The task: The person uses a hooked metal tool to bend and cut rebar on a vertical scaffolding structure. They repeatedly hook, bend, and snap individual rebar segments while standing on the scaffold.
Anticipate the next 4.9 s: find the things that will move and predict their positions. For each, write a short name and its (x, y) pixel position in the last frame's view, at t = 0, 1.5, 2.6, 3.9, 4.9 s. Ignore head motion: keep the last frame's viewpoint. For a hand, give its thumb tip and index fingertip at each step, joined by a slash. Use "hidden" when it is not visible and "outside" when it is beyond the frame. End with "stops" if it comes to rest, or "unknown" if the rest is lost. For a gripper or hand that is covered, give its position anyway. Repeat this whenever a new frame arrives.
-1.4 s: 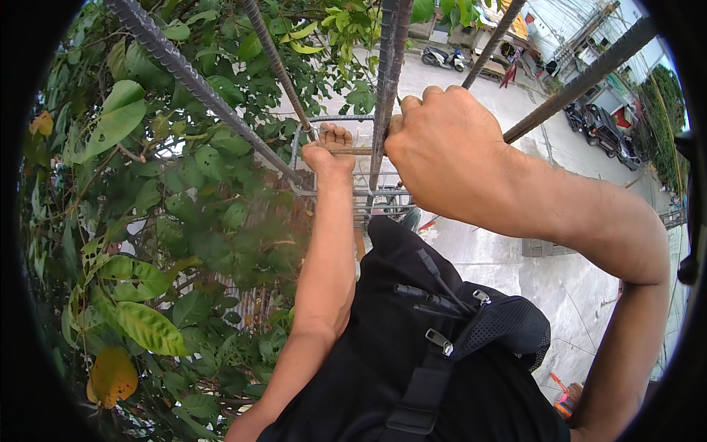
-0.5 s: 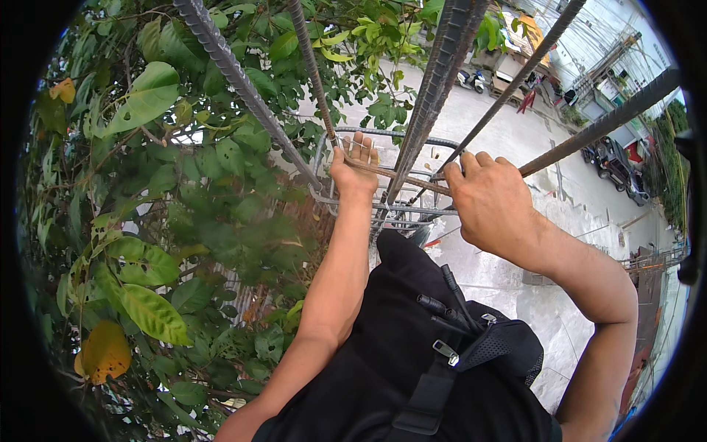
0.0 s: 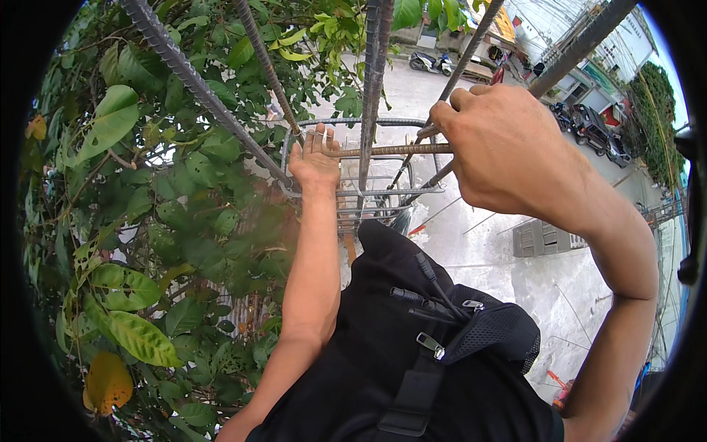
hooked rebar tying tool: (403, 149) (389, 144) (383, 162) (385, 173) (389, 184)
left hand: (295, 145)/(311, 130) (305, 143)/(308, 137) (307, 144)/(311, 140) (304, 137)/(315, 133) (315, 146)/(319, 141)
right hand: (476, 153)/(464, 132) (436, 173)/(428, 187) (435, 209)/(432, 192) (424, 195)/(423, 188) (438, 202)/(437, 180)

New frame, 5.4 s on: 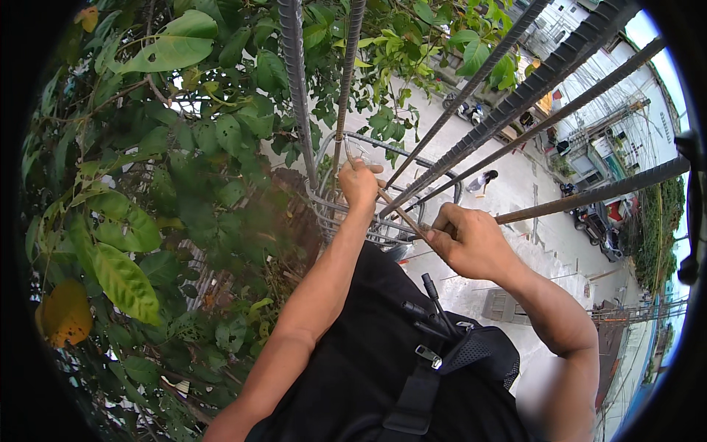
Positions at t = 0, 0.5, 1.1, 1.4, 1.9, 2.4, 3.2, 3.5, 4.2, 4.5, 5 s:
hooked rebar tying tool: (402, 214) (403, 217) (396, 201) (393, 202) (407, 224) (412, 220) (401, 221) (394, 218) (374, 213) (381, 217) (409, 215)
left hand: (359, 159)/(367, 161) (361, 175)/(346, 158) (328, 143)/(323, 157) (320, 146)/(317, 160) (312, 137)/(314, 154) (314, 138)/(315, 154) (334, 138)/(325, 132) (330, 141)/(320, 137) (335, 143)/(328, 135) (334, 144)/(327, 133) (330, 144)/(319, 121)
right hand: (435, 238)/(449, 238) (428, 257)/(419, 253) (410, 265)/(421, 248) (394, 266)/(412, 251) (415, 247)/(408, 260) (394, 269)/(405, 268) (385, 248)/(397, 260) (382, 252)/(378, 259) (371, 257)/(376, 259) (378, 258)/(377, 261) (397, 255)/(407, 258)

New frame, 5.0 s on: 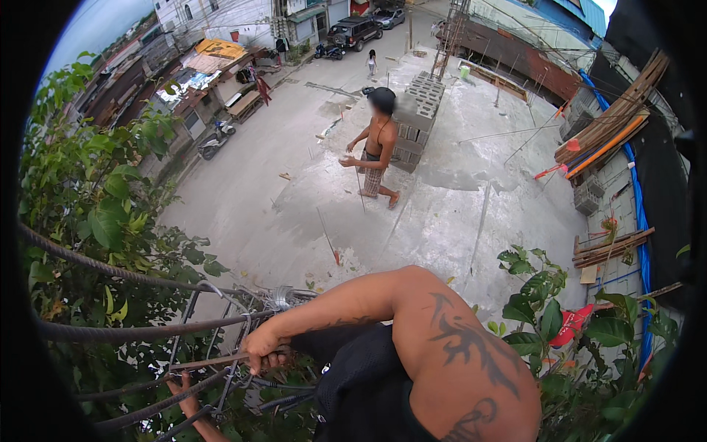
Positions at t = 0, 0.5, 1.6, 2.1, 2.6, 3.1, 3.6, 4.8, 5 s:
hooked rebar tying tool: (221, 360) (220, 355) (190, 347) (195, 349) (211, 378) (220, 377) (212, 378) (211, 391) (211, 388)
left hand: (183, 372)/(168, 369) (181, 367)/(168, 366) (187, 368)/(179, 375) (180, 369)/(172, 371) (165, 435)/(186, 431) (173, 441)/(194, 436) (174, 439)/(195, 433) (177, 432)/(193, 441) (173, 436)/outside
right hand: (256, 374)/(260, 366) (254, 370)/(253, 360) (225, 365)/(229, 350) (232, 362)/(231, 348) (257, 366)/(241, 357) (259, 363)/(247, 355) (259, 361)/(246, 353) (262, 375)/(247, 364) (259, 373)/(247, 363)

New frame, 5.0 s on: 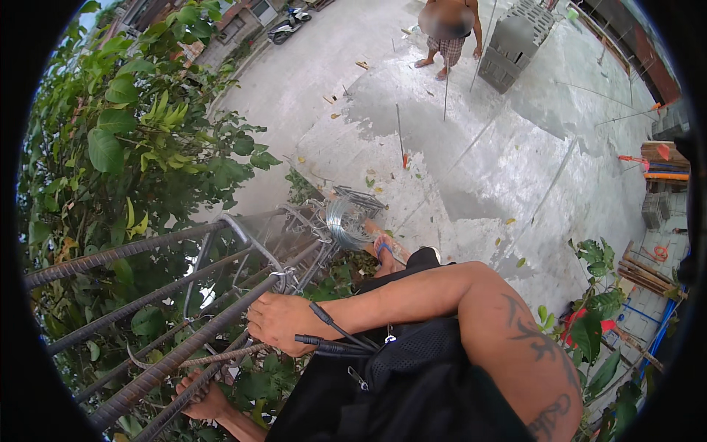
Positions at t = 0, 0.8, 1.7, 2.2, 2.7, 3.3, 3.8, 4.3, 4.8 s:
hooked rebar tying tool: (215, 358) (364, 205) (334, 205) (346, 229) (462, 198) (444, 206) (448, 222) (412, 240) (427, 236)
short piece of silver tie wire: hidden hidden hidden hidden (428, 207) (414, 225) (420, 259) (421, 270) (434, 271)
left hand: (173, 393)/(194, 399) (164, 386)/(186, 391) (164, 400)/(185, 390) (163, 385)/(185, 387) (168, 388)/(182, 381) (331, 352)/(331, 334) (415, 272)/(410, 250) (418, 283)/(405, 272) (430, 286)/(420, 266)
right hand: (278, 341)/(265, 325) (379, 253)/(387, 246) (341, 242)/(347, 236) (364, 275)/(368, 275) (439, 226)/(432, 240) (419, 238)/(420, 243) (429, 258)/(430, 262) (422, 282)/(422, 275) (436, 293)/(426, 288)

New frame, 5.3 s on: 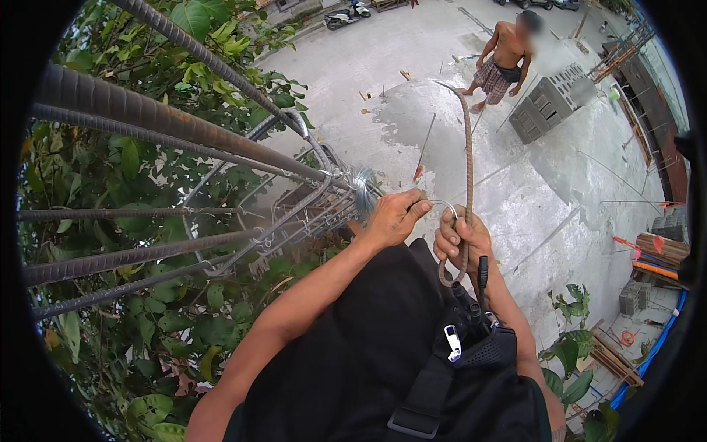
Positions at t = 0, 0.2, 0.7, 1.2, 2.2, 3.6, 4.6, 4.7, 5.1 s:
hooked rebar tying tool: (470, 186) (452, 176) (422, 178) (344, 205) (325, 205) (301, 247) (297, 261) (297, 249) (334, 198)
short piece of silver tie wire: (444, 203) (434, 216) (313, 261) (195, 159) (217, 168) (255, 169) (242, 162) (243, 162) (245, 172)
left hand: (431, 206)/(421, 208) (421, 209)/(423, 224) (292, 272)/(301, 272) (201, 174)/(206, 178) (207, 177)/(216, 184) (246, 188)/(261, 163) (258, 159)/(259, 178) (258, 161)/(251, 183) (249, 171)/(265, 172)
right hand: (465, 222)/(445, 219) (446, 231)/(426, 229) (447, 238)/(440, 229) (408, 258)/(402, 234) (356, 256)/(356, 240) (351, 292)/(352, 262) (322, 299)/(331, 301) (333, 294)/(340, 295) (392, 238)/(403, 225)

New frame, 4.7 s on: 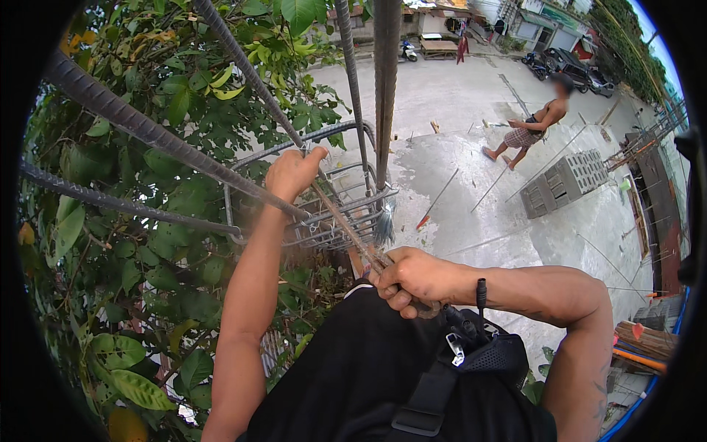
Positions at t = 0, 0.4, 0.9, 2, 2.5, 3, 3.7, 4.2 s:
hooked rebar tying tool: (353, 234) (392, 203) (386, 202) (383, 179) (368, 195) (370, 243) (349, 248) (348, 239)
short piece of silver tie wire: (306, 150) (311, 159) (308, 157) (293, 144) hidden hidden (302, 149) (299, 155)
left hand: (322, 154)/(305, 172) (317, 158)/(328, 165) (318, 164)/(326, 160) (320, 166)/(285, 148) (289, 142)/(297, 132) (289, 146)/(290, 133) (300, 184)/(296, 138) (307, 184)/(298, 138)
right hand: (374, 282)/(380, 284) (435, 247)/(442, 240) (424, 264)/(434, 246) (438, 235)/(437, 217) (410, 243)/(406, 214) (386, 262)/(391, 274) (385, 277)/(376, 284) (383, 267)/(377, 276)

